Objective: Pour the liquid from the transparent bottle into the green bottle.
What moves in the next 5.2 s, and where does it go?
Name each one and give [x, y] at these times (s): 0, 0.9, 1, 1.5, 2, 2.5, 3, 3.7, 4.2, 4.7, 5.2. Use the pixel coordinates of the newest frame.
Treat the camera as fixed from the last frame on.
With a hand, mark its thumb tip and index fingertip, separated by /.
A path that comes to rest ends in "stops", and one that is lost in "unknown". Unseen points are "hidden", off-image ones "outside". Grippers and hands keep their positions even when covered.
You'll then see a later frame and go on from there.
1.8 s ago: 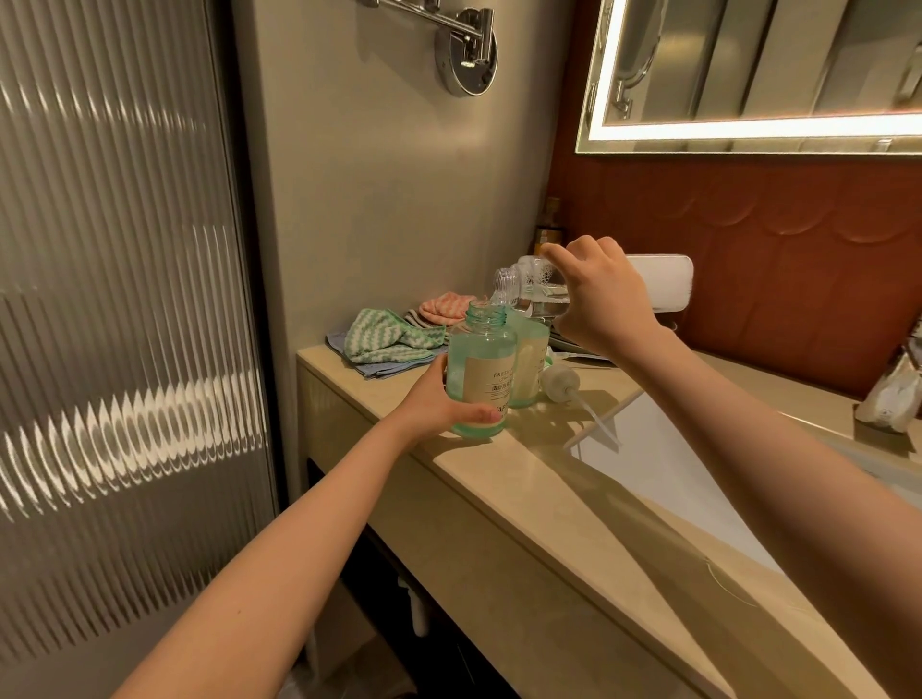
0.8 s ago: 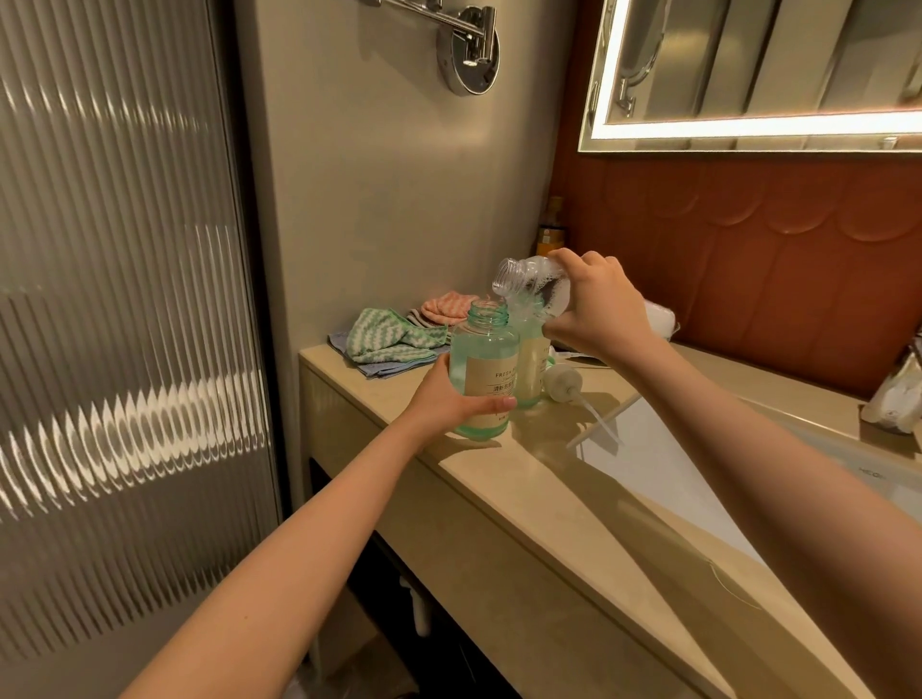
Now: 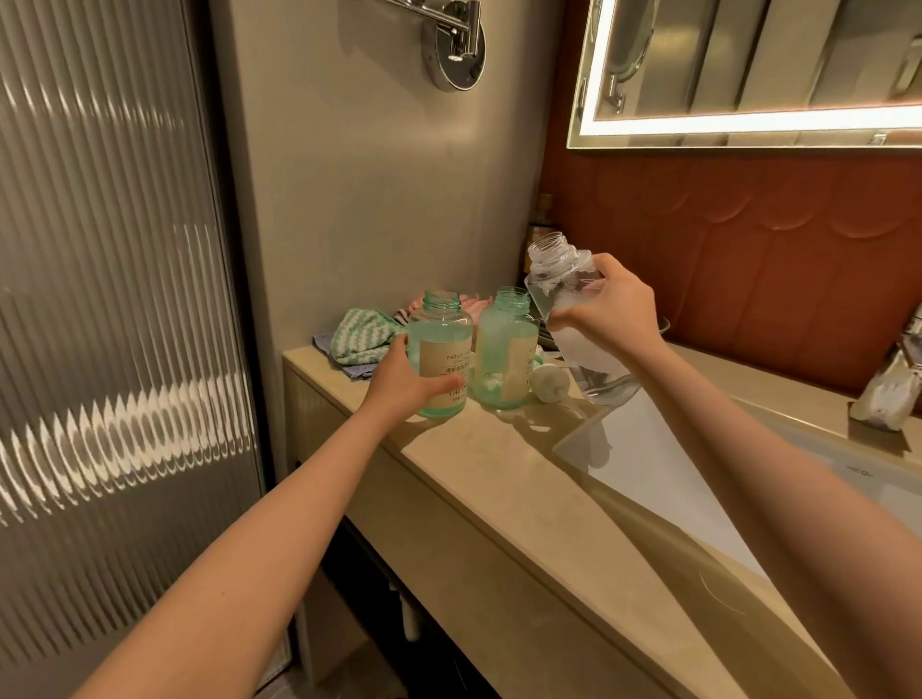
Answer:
transparent plastic bottle: [579, 320] [607, 332] [612, 332] [607, 327] [607, 310] [616, 300] [618, 292] [620, 281] stops
green soap bottle: [506, 352] [514, 350] [513, 350] [523, 363] [516, 369] stops
left hand: [463, 377]/[415, 335] [554, 345]/[498, 281] [553, 341]/[490, 284] [555, 350]/[505, 292] [551, 356]/[498, 293] stops
right hand: [547, 316]/[569, 273] [574, 329]/[594, 279] [579, 330]/[597, 280] [578, 334]/[588, 282] [586, 332]/[583, 269] [593, 322]/[580, 259] [594, 314]/[577, 251] [595, 304]/[574, 245] stops

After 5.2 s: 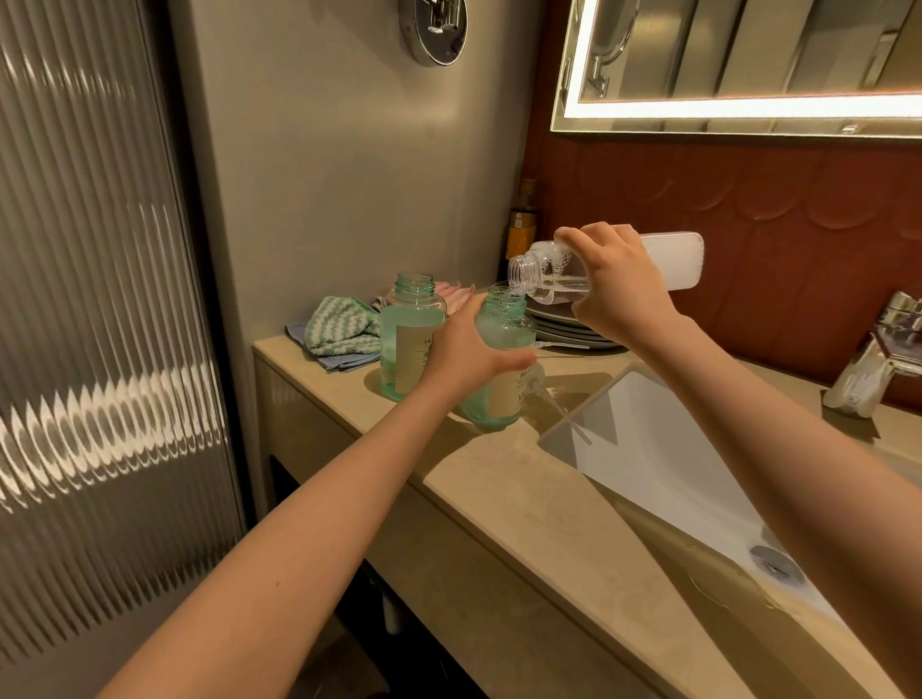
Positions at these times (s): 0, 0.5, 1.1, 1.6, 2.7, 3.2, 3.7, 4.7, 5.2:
transparent plastic bottle: [606, 268] [607, 267] [606, 267] [607, 266] [608, 255] [608, 250] [609, 244] [608, 218] [604, 204]
right hand: [588, 291]/[560, 229] [590, 289]/[561, 229] [593, 289]/[562, 232] [592, 288]/[561, 230] [592, 282]/[558, 225] [592, 281]/[558, 226] [588, 283]/[556, 227] [578, 278]/[553, 224] [575, 275]/[544, 223]

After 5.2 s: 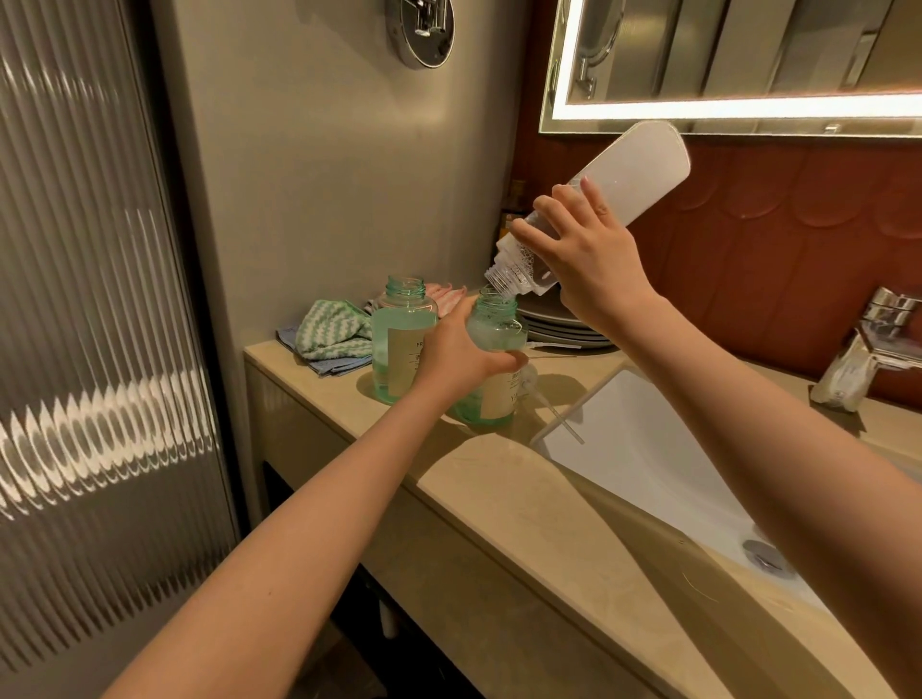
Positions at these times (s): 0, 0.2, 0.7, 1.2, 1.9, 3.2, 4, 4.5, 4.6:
transparent plastic bottle: [592, 205] [589, 201] [582, 187] [573, 179] [594, 260] [558, 284] [499, 288] [473, 301] [472, 302]
green soap bottle: [491, 363] [492, 363] [492, 362] [492, 362] [490, 364] [470, 375] [449, 383] stops
left hand: [528, 347]/[478, 288] [528, 350]/[477, 288] [530, 349]/[479, 289] [530, 351]/[473, 290] [527, 350]/[471, 286] [509, 367]/[458, 279] [473, 383]/[437, 309] [478, 390]/[439, 321] [469, 391]/[440, 326]
right hand: [565, 276]/[534, 224] [560, 276]/[530, 224] [557, 262]/[520, 220] [560, 266]/[517, 227] [574, 285]/[546, 227] [524, 269]/[557, 233] [469, 263]/[503, 244] [449, 293]/[485, 266] [448, 296]/[485, 266]

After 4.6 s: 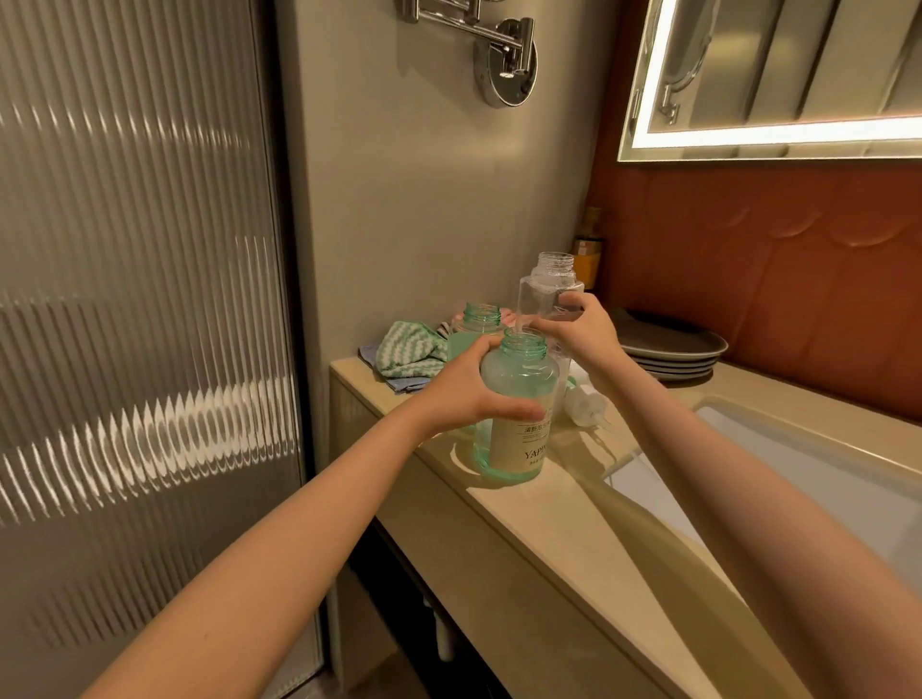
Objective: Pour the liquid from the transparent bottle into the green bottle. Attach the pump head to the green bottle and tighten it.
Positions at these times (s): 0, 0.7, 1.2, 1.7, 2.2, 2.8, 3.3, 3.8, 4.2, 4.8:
green soap bottle: [516, 409] [525, 408] [557, 404] [569, 406] stops
green and white pump head: [583, 405] [585, 405] [674, 285] [689, 187] [613, 301] [602, 334] [599, 341] [596, 344] [596, 340] [600, 328]
left hand: [541, 419]/[514, 352] [553, 413]/[512, 343] [595, 409]/[540, 339] [615, 411]/[551, 337] [612, 404]/[552, 337] stops
right hand: [522, 323]/[559, 295] [560, 399]/[577, 403] [652, 262]/[672, 261] [640, 175]/[681, 162] [570, 301]/[602, 263] [541, 332]/[563, 342] [561, 344]/[557, 331] [588, 332]/[592, 330] [571, 342]/[574, 323] [578, 338]/[582, 321]

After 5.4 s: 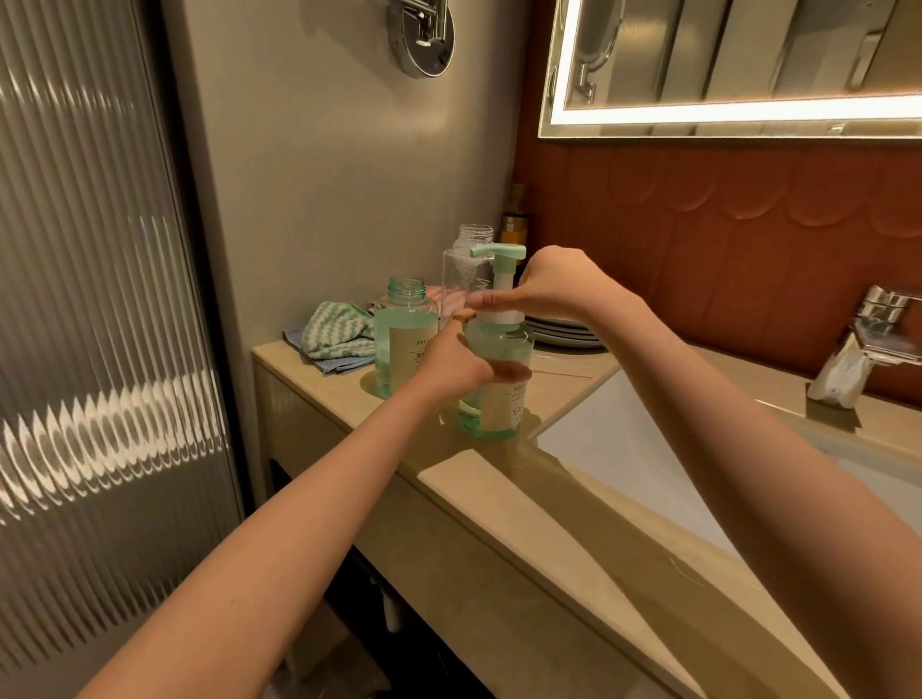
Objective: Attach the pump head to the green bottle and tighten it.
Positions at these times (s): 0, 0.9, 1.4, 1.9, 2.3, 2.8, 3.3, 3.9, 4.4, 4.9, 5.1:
right hand: [463, 297]/[522, 307] [481, 308]/[487, 299] [501, 319]/[490, 296] [520, 322]/[512, 299] [478, 308]/[500, 299] [466, 317]/[494, 292] [481, 315]/[481, 291] [459, 318]/[499, 283] [476, 315]/[494, 292] [471, 306]/[485, 297] [472, 304]/[486, 292]

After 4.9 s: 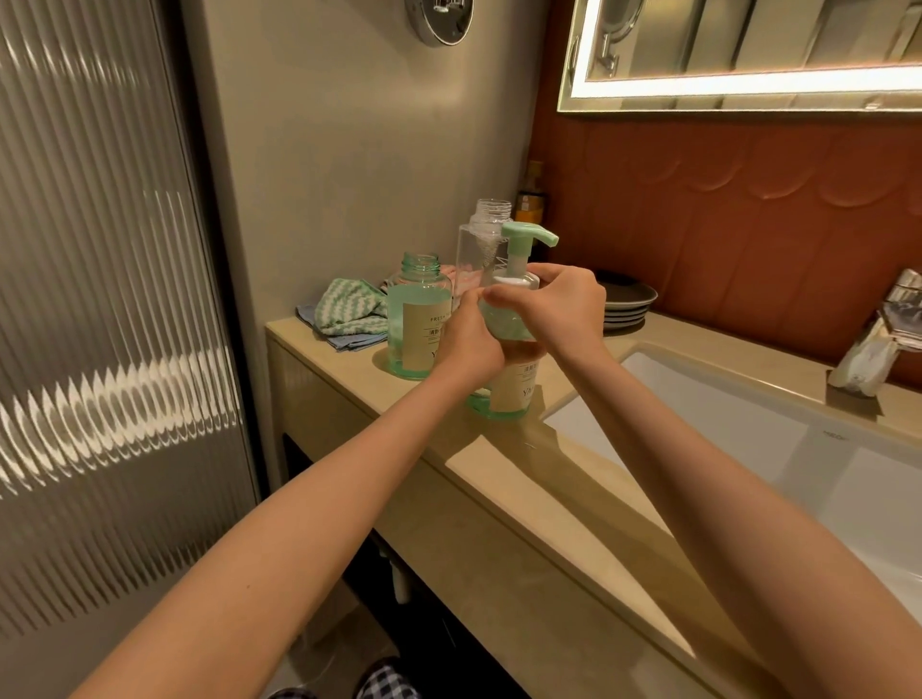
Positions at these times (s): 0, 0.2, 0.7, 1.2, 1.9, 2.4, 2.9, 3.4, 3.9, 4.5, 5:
green soap bottle: [418, 319] [418, 319] [418, 319] [418, 319] [418, 319] [418, 319] [418, 319] [418, 319] [418, 319] [420, 321] [453, 345]
green soap bottle: [506, 353] [506, 353] [566, 331] [692, 315] [713, 309] stops
green and white pump head: [514, 284] [515, 284] [586, 253] [717, 238] [737, 257] stops
green and white pump head: hidden hidden hidden [516, 335] [516, 335] [516, 335] [516, 335] [537, 319] [560, 302] [570, 249] [558, 199]
left hand: [537, 339]/[499, 283] [537, 340]/[497, 282] [603, 320]/[559, 263] [716, 294]/[680, 260] [725, 297]/[685, 269] [698, 296]/[679, 264] [614, 308]/[617, 271] [548, 322]/[559, 282] [533, 283]/[558, 263] [460, 304]/[389, 262] [486, 329]/[430, 273]
right hand: [487, 282]/[501, 273] [487, 280]/[503, 269] [542, 276]/[559, 259] [691, 270]/[714, 273] [740, 281]/[758, 282] [756, 287]/[753, 285] [620, 311]/[608, 302] [515, 341]/[515, 329] [543, 311]/[566, 292] [561, 238]/[581, 233] [557, 192]/[564, 196]

